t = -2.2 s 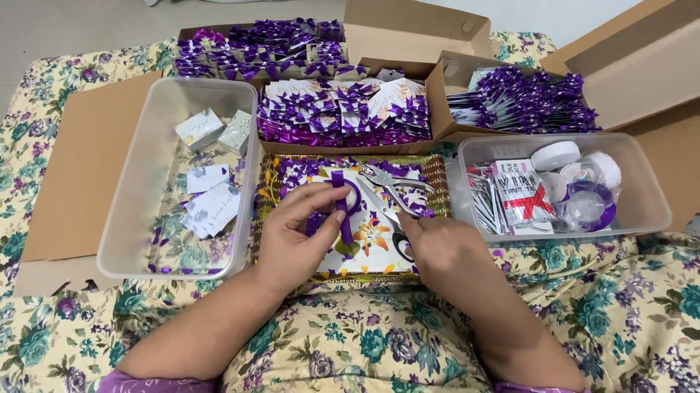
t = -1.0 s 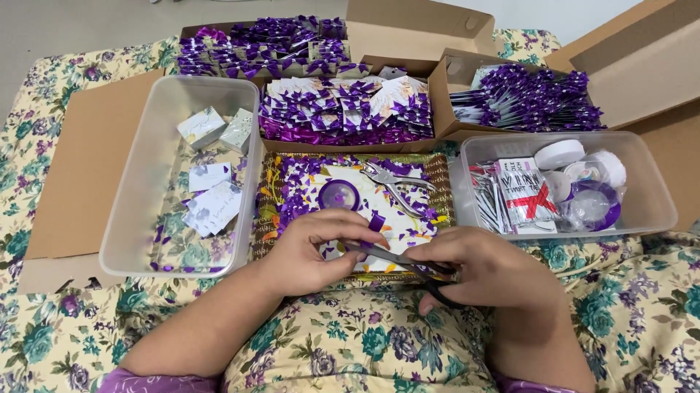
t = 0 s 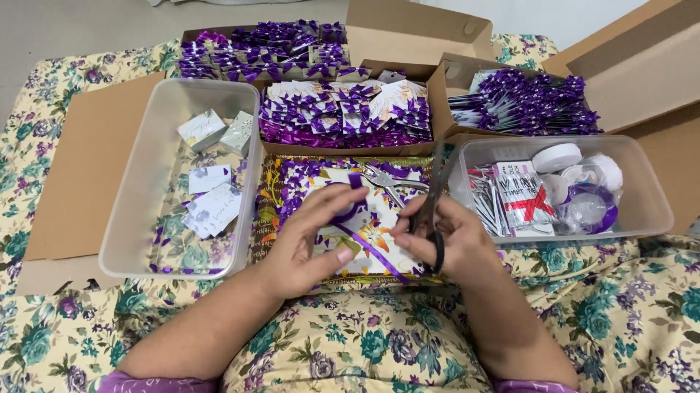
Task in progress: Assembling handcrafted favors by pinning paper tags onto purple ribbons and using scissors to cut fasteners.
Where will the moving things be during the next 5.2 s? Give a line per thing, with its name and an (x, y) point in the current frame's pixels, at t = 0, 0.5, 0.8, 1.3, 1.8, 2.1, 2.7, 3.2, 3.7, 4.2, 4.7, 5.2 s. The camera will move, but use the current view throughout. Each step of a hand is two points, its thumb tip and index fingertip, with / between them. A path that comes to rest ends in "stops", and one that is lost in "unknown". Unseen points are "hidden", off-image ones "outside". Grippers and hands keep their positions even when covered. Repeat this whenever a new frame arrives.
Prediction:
black-handled scissors: (430, 210) (391, 218) (418, 198) (407, 205) (412, 203) (408, 200) (406, 198) (409, 195) (402, 214) (385, 226) stops
purple ribbon piece: (352, 207) (360, 235) (368, 226) (363, 224) (363, 224) (367, 226) (364, 229) (369, 228) (368, 229) (344, 223) stops
left hand: (347, 252)/(360, 192) (358, 231)/(365, 206) (354, 226)/(353, 196) (360, 230)/(362, 202) (359, 228)/(361, 201) (354, 228)/(362, 222) (367, 237)/(369, 220) (364, 228)/(371, 220) (363, 226)/(364, 224) (354, 217)/(359, 216) (351, 224)/(357, 223) (352, 226)/(360, 225)
right hand: (393, 247)/(400, 214) (366, 249)/(372, 223) (383, 228)/(390, 202) (374, 228)/(384, 206) (376, 227)/(384, 203) (377, 224)/(386, 203) (374, 229)/(382, 205) (377, 223)/(384, 202) (369, 235)/(380, 219) (374, 264)/(386, 228) (380, 266)/(392, 234) (374, 259)/(388, 233)

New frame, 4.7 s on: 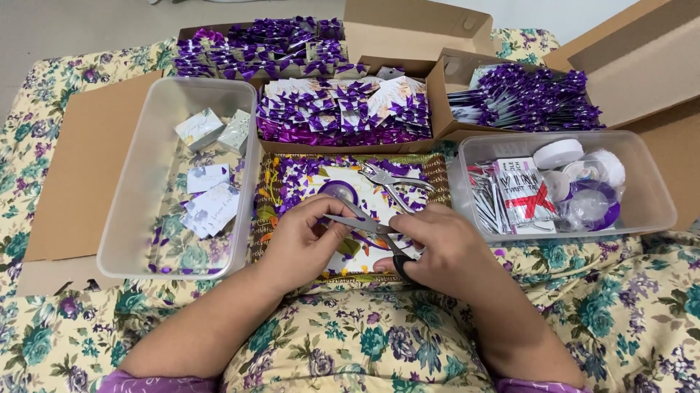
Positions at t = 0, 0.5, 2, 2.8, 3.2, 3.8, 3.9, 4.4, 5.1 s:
purple ribbon piece: (341, 223) (341, 226) (375, 231) (375, 234) (374, 248) (365, 230) (364, 228) (362, 234) (366, 234)
left hand: (348, 223)/(355, 223) (350, 225)/(358, 224) (364, 238)/(365, 220) (361, 234)/(361, 232) (364, 259)/(366, 250) (366, 243)/(365, 232) (366, 247)/(362, 233) (359, 246)/(358, 238) (363, 247)/(365, 223)
right hand: (379, 265)/(390, 233) (373, 259)/(386, 232) (395, 230)/(381, 224) (388, 225)/(379, 225) (386, 254)/(379, 251) (371, 233)/(373, 227) (367, 234)/(371, 229) (373, 238)/(374, 218) (375, 242)/(375, 216)

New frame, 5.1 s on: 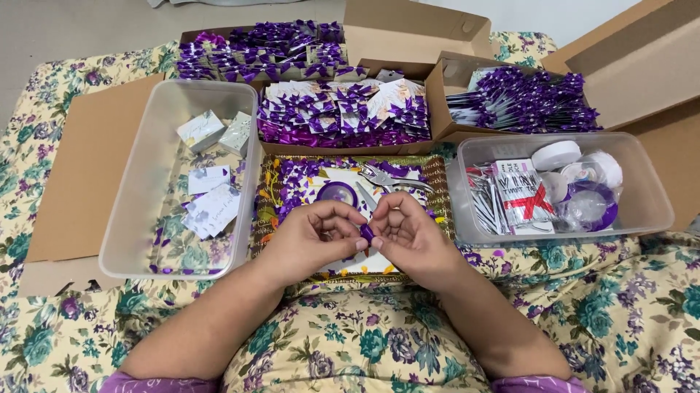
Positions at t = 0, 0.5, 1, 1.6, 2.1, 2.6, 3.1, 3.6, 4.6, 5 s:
silver twist tie: hidden hidden hidden hidden hidden hidden (495, 179) (366, 222) (367, 243) (366, 243)
right hand: (375, 242)/(375, 215) (372, 241)/(371, 215) (371, 239)/(374, 213) (405, 215)/(406, 204) (492, 214)/(485, 218) (493, 202)/(495, 211) (501, 171)/(499, 169) (377, 230)/(369, 207) (370, 230)/(367, 219) (371, 230)/(371, 217)

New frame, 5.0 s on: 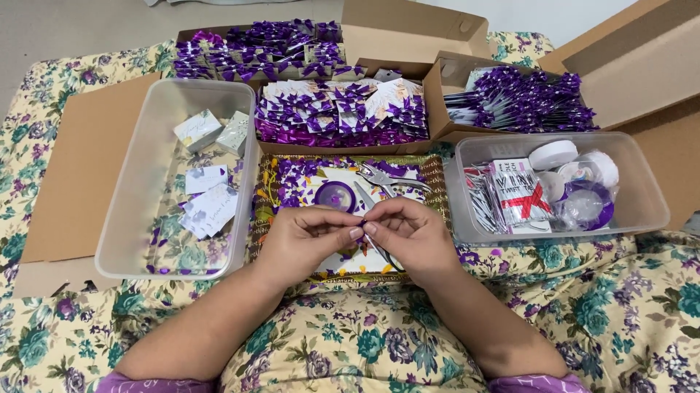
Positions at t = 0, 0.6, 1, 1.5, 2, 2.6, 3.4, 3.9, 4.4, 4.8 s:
left hand: (358, 234)/(359, 221) (353, 233)/(357, 219) (353, 234)/(358, 220) (353, 237)/(357, 221) (355, 240)/(358, 225) (354, 245)/(354, 225) (354, 227)/(360, 215) (356, 229)/(358, 214) (350, 221)/(356, 213) (355, 221)/(361, 213)
right hand: (370, 230)/(370, 217) (371, 231)/(364, 222) (365, 238)/(364, 223) (363, 238)/(363, 225) (364, 244)/(361, 230) (362, 237)/(363, 220) (366, 234)/(371, 214) (363, 233)/(372, 219) (361, 231)/(361, 227) (362, 230)/(362, 233)

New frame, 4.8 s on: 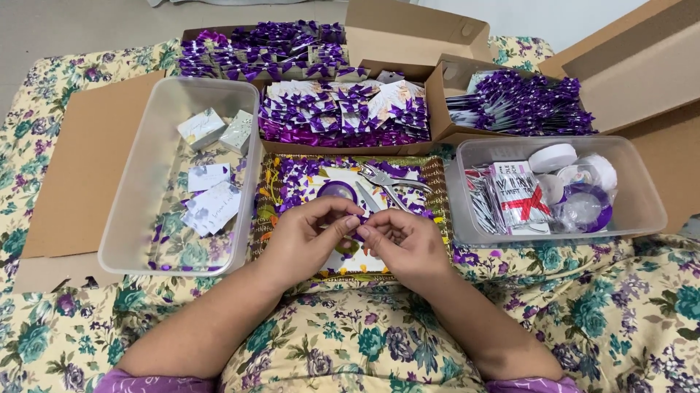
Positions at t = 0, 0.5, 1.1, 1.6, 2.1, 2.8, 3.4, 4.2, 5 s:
left hand: (357, 220)/(363, 212) (355, 224)/(359, 213) (349, 220)/(352, 203) (355, 219)/(357, 206) (360, 230)/(361, 216) (358, 229)/(357, 213) (363, 232)/(362, 214) (351, 223)/(345, 209) (355, 222)/(361, 217)
right hand: (363, 229)/(364, 232) (365, 230)/(364, 236) (360, 232)/(358, 235) (362, 226)/(359, 226) (369, 224)/(366, 222) (361, 232)/(358, 231) (368, 220)/(365, 214) (353, 237)/(349, 244) (360, 235)/(355, 243)

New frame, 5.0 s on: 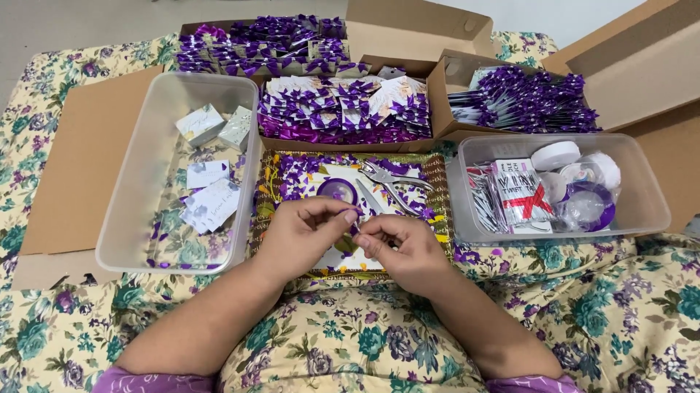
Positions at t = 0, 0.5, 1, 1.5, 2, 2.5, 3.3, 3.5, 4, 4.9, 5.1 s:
silver twist tie: (357, 230) (353, 233) (363, 230) (365, 239) (364, 247) (368, 243) (356, 250) (358, 248) (360, 238) (360, 237) (368, 245)
right hand: (360, 233)/(355, 242) (354, 242)/(349, 250) (371, 223)/(372, 213) (372, 224)/(370, 215) (370, 226)/(377, 212) (366, 226)/(373, 218) (365, 230)/(364, 242) (362, 234)/(361, 245) (360, 235)/(359, 245) (360, 230)/(360, 250) (385, 230)/(369, 230)

